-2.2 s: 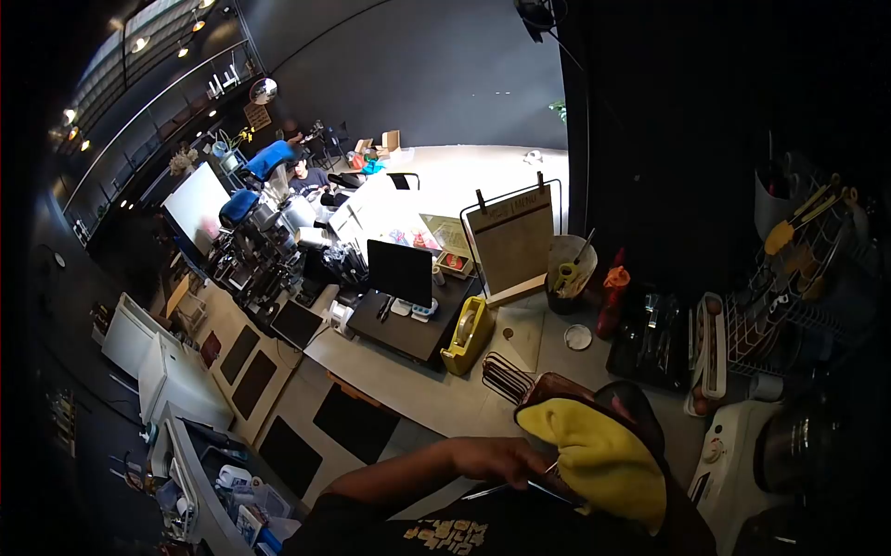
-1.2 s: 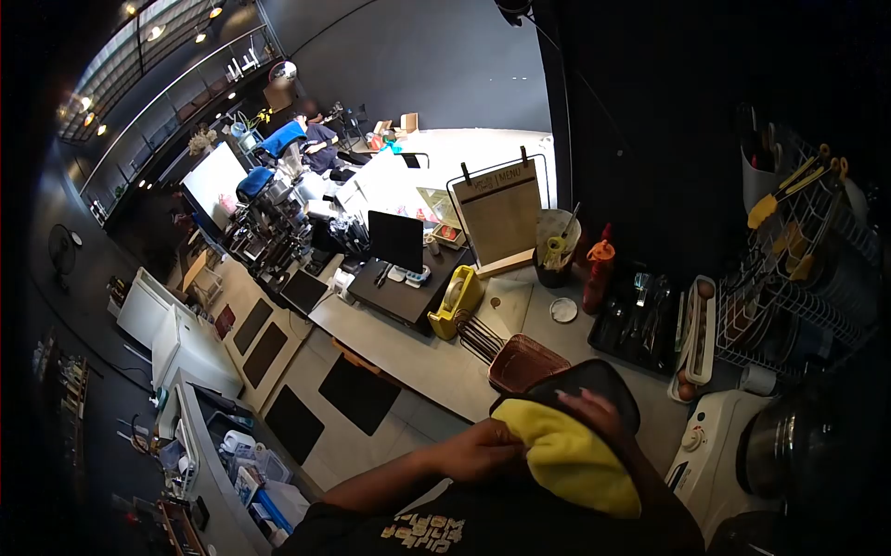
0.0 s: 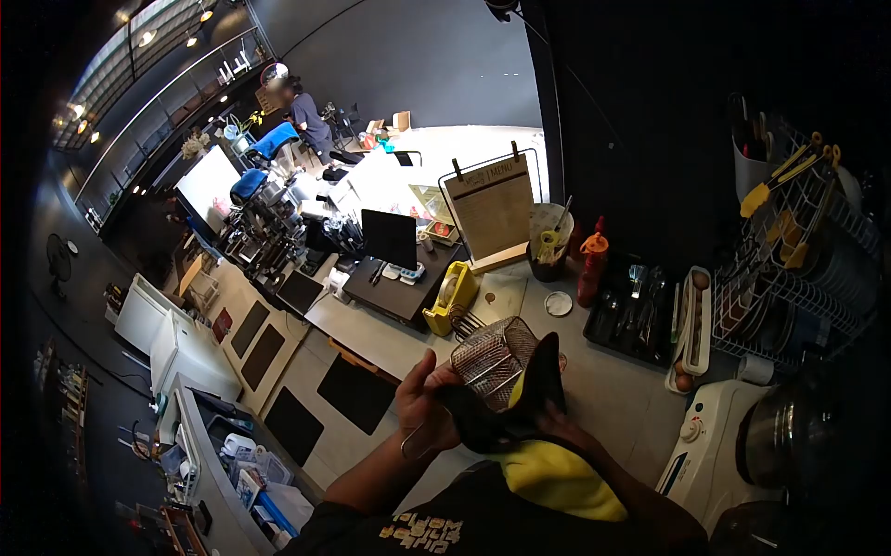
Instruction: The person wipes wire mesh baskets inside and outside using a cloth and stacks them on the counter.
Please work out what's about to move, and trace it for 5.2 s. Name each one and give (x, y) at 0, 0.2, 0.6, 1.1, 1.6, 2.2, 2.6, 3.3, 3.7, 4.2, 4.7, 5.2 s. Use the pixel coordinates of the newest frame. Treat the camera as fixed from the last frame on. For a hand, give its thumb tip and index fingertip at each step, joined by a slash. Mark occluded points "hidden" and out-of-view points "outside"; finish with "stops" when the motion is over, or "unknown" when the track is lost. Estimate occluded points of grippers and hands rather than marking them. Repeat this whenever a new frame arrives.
silver wire mesh basket: (497, 367) (507, 419) (522, 428) (538, 449) (527, 425) (406, 430) (385, 402) (364, 428) (369, 404) (364, 423) (359, 442) (355, 460)
yellow and gray cloth: (536, 434) (549, 444) (582, 428) (591, 424) (582, 424) (441, 440) (451, 444) (367, 414) (429, 440) (336, 405) (391, 436) (424, 444)
left hand: (434, 356)/(488, 358) (463, 383)/(517, 384) (493, 455)/(526, 426) (500, 480)/(535, 467) (499, 449)/(538, 414) (377, 454)/(406, 451) (353, 431)/(375, 428) (344, 446)/(355, 451) (337, 433)/(347, 440) (370, 410)/(398, 413) (337, 450)/(368, 446) (315, 459)/(323, 470)
right hand: (529, 460)/(514, 428) (530, 436)/(507, 407) (575, 417)/(567, 385) (568, 435)/(560, 405) (550, 441)/(566, 396) (444, 416)/(453, 390) (448, 423)/(461, 407) (366, 424)/(384, 384) (420, 420)/(453, 396) (339, 437)/(335, 411) (433, 403)/(436, 393) (423, 453)/(425, 435)

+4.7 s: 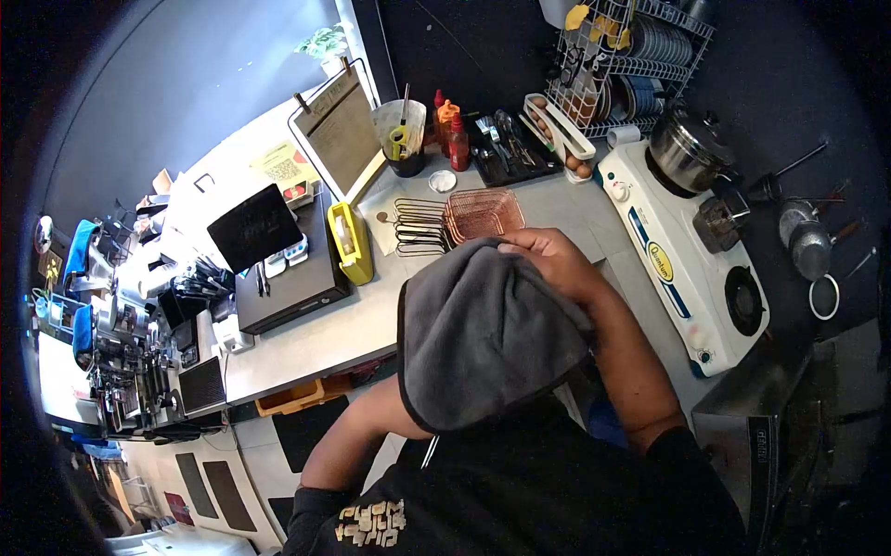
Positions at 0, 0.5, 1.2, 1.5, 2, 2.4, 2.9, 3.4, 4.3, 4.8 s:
silver wire mesh basket: (495, 348) (511, 372) (489, 371) (465, 356) (452, 353) (448, 357) (504, 388) (489, 394) (525, 395) (459, 338)
yellow and gray cloth: (487, 334) (529, 294) (513, 320) (511, 373) (493, 325) (488, 330) (498, 340) (526, 343) (495, 355) (523, 302)
left hand: (461, 413)/(482, 366) (472, 437)/(499, 428) (500, 418)/(457, 312) (425, 383)/(422, 301) (405, 361)/(421, 296) (382, 353)/(419, 294) (471, 367)/(492, 345) (446, 370)/(438, 362) (460, 357)/(428, 314) (488, 389)/(431, 301)
right hand: (502, 249)/(486, 248) (544, 293)/(515, 293) (555, 293)/(512, 287) (534, 320)/(485, 310) (529, 332)/(512, 296) (520, 342)/(497, 309) (509, 344)/(505, 337) (544, 341)/(524, 328) (507, 369)/(523, 355) (528, 321)/(517, 301)

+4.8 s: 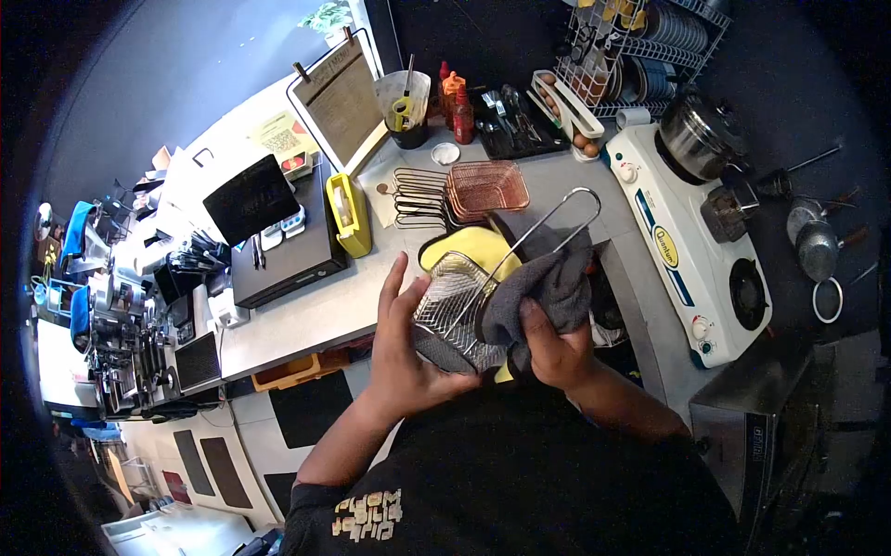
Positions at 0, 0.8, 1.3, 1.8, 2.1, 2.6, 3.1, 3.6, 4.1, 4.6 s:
silver wire mesh basket: (457, 314) (476, 329) (486, 345) (484, 330) (472, 327) (420, 354) (526, 308) (582, 237) (595, 220) (516, 228)
yellow and gray cloth: (526, 278) (568, 253) (572, 271) (625, 221) (576, 212) (435, 225) (547, 190) (603, 126) (591, 141) (581, 198)
left hand: (485, 370)/(427, 274) (472, 384)/(438, 291) (480, 395)/(471, 307) (477, 386)/(458, 298) (467, 379)/(445, 286) (396, 373)/(433, 299) (513, 317)/(512, 253) (583, 258)/(541, 202) (591, 240)/(550, 180) (542, 256)/(467, 200)
right hand: (531, 299)/(520, 277) (569, 259)/(554, 242) (564, 266)/(569, 237) (621, 217)/(602, 191) (565, 217)/(549, 194) (478, 287)/(472, 249) (572, 224)/(553, 192) (622, 141)/(598, 111) (607, 168)/(591, 144) (601, 226)/(571, 204)

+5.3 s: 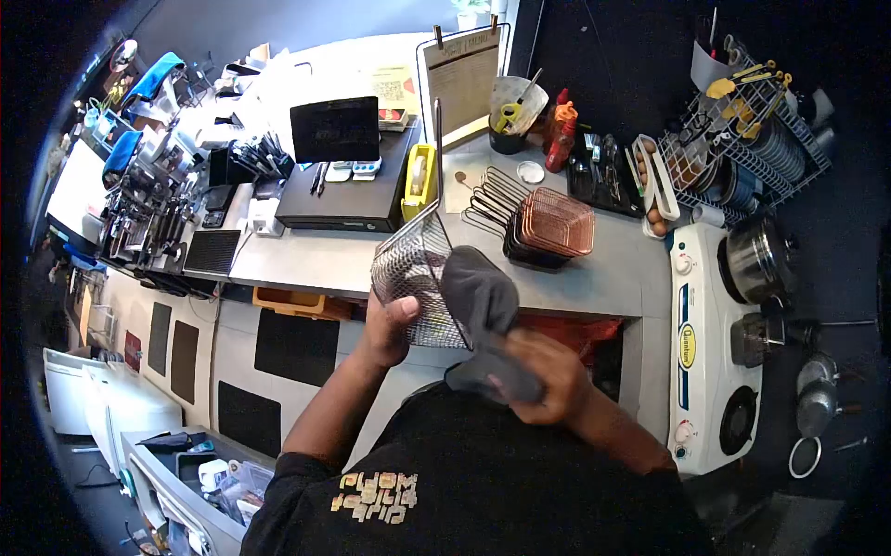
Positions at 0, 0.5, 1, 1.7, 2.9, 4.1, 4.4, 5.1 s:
silver wire mesh basket: (422, 282) (468, 345) (552, 334) (644, 302) (634, 237) (491, 291) (494, 334) (557, 394)
yellow and gray cloth: (484, 322) (534, 306) (585, 300) (668, 241) (683, 274) (533, 304) (594, 329) (703, 386)
left hand: (415, 305)/(422, 246) (419, 327)/(488, 293) (529, 320)/(562, 287) (628, 295)/(618, 251) (640, 243)/(626, 224) (490, 313)/(508, 273) (487, 376)/(481, 285) (529, 438)/(564, 344)
right hand: (504, 390)/(500, 332) (532, 346)/(546, 293) (589, 327)/(608, 291) (671, 246)/(658, 238) (674, 334)/(681, 280) (520, 389)/(509, 338) (674, 316)/(623, 272) (732, 377)/(712, 346)

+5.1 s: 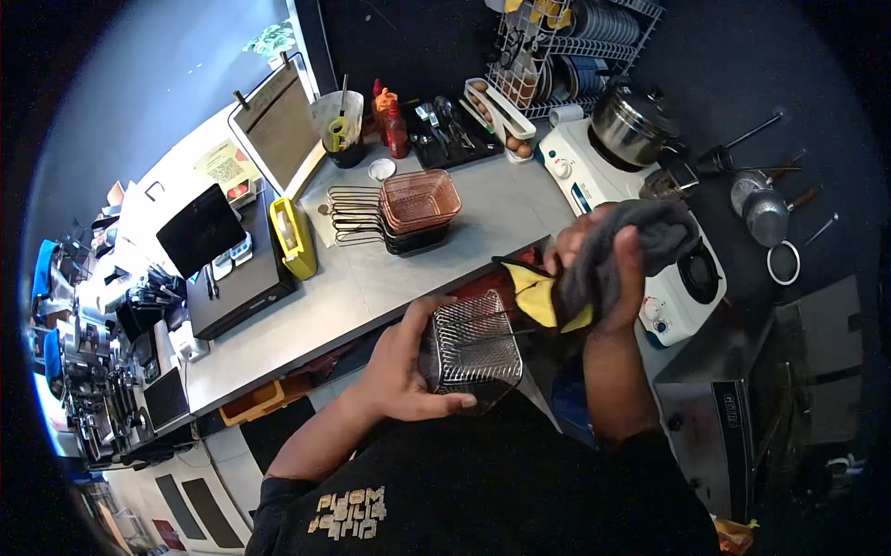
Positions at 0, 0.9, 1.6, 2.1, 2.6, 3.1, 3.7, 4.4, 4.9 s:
silver wire mesh basket: (472, 347) (436, 353) (387, 370) (376, 361) (391, 366) (396, 367) (405, 367) (406, 372) (423, 372)
yellow and gray cloth: (601, 261) (503, 300) (581, 271) (470, 334) (490, 317) (484, 355) (494, 345) (493, 345) (499, 307)
left hand: (472, 400)/(451, 301) (440, 397)/(418, 305) (308, 349)/(369, 343) (320, 321)/(359, 336) (341, 318)/(373, 338) (355, 313)/(380, 334) (357, 314)/(384, 336) (355, 318)/(385, 341) (379, 313)/(401, 341)
right hand: (627, 237)/(587, 221) (498, 301)/(514, 269) (608, 255)/(592, 245) (462, 372)/(455, 312) (484, 348)/(473, 297) (485, 372)/(469, 316) (496, 362)/(488, 315) (503, 364)/(488, 316) (505, 317)/(505, 271)

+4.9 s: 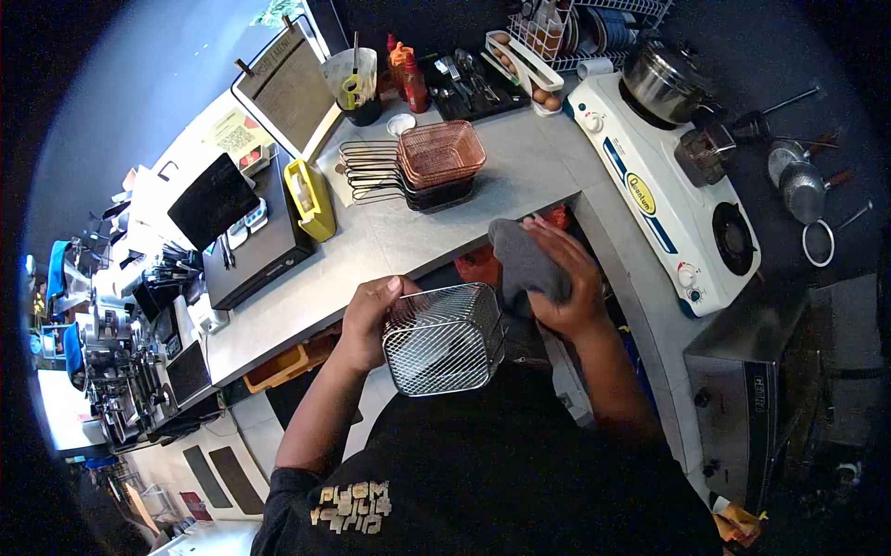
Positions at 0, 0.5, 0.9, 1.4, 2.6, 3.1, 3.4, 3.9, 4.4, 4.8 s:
silver wire mesh basket: (443, 339) (441, 302) (484, 233) (558, 198) (460, 210) (367, 295) (337, 302) (326, 284) (307, 281) (306, 265)
yellow and gray cloth: (528, 267) (527, 246) (558, 199) (583, 162) (535, 172) (450, 181) (398, 281) (363, 313) (336, 294) (352, 339)
left hand: (393, 275)/(419, 304) (379, 244)/(413, 273) (424, 183)/(451, 210) (509, 143)/(518, 183) (387, 215)/(394, 201) (318, 308)/(365, 232) (285, 292)/(346, 233) (280, 281)/(332, 238) (249, 278)/(304, 231) (249, 278)/(298, 226)
right hand: (534, 279)/(535, 227) (545, 267)/(533, 211) (558, 260)/(541, 178) (595, 177)/(564, 148) (532, 164)/(517, 143) (411, 259)/(395, 225) (414, 334)/(397, 291) (418, 360)/(359, 301) (380, 359)/(340, 286) (395, 393)/(334, 344)

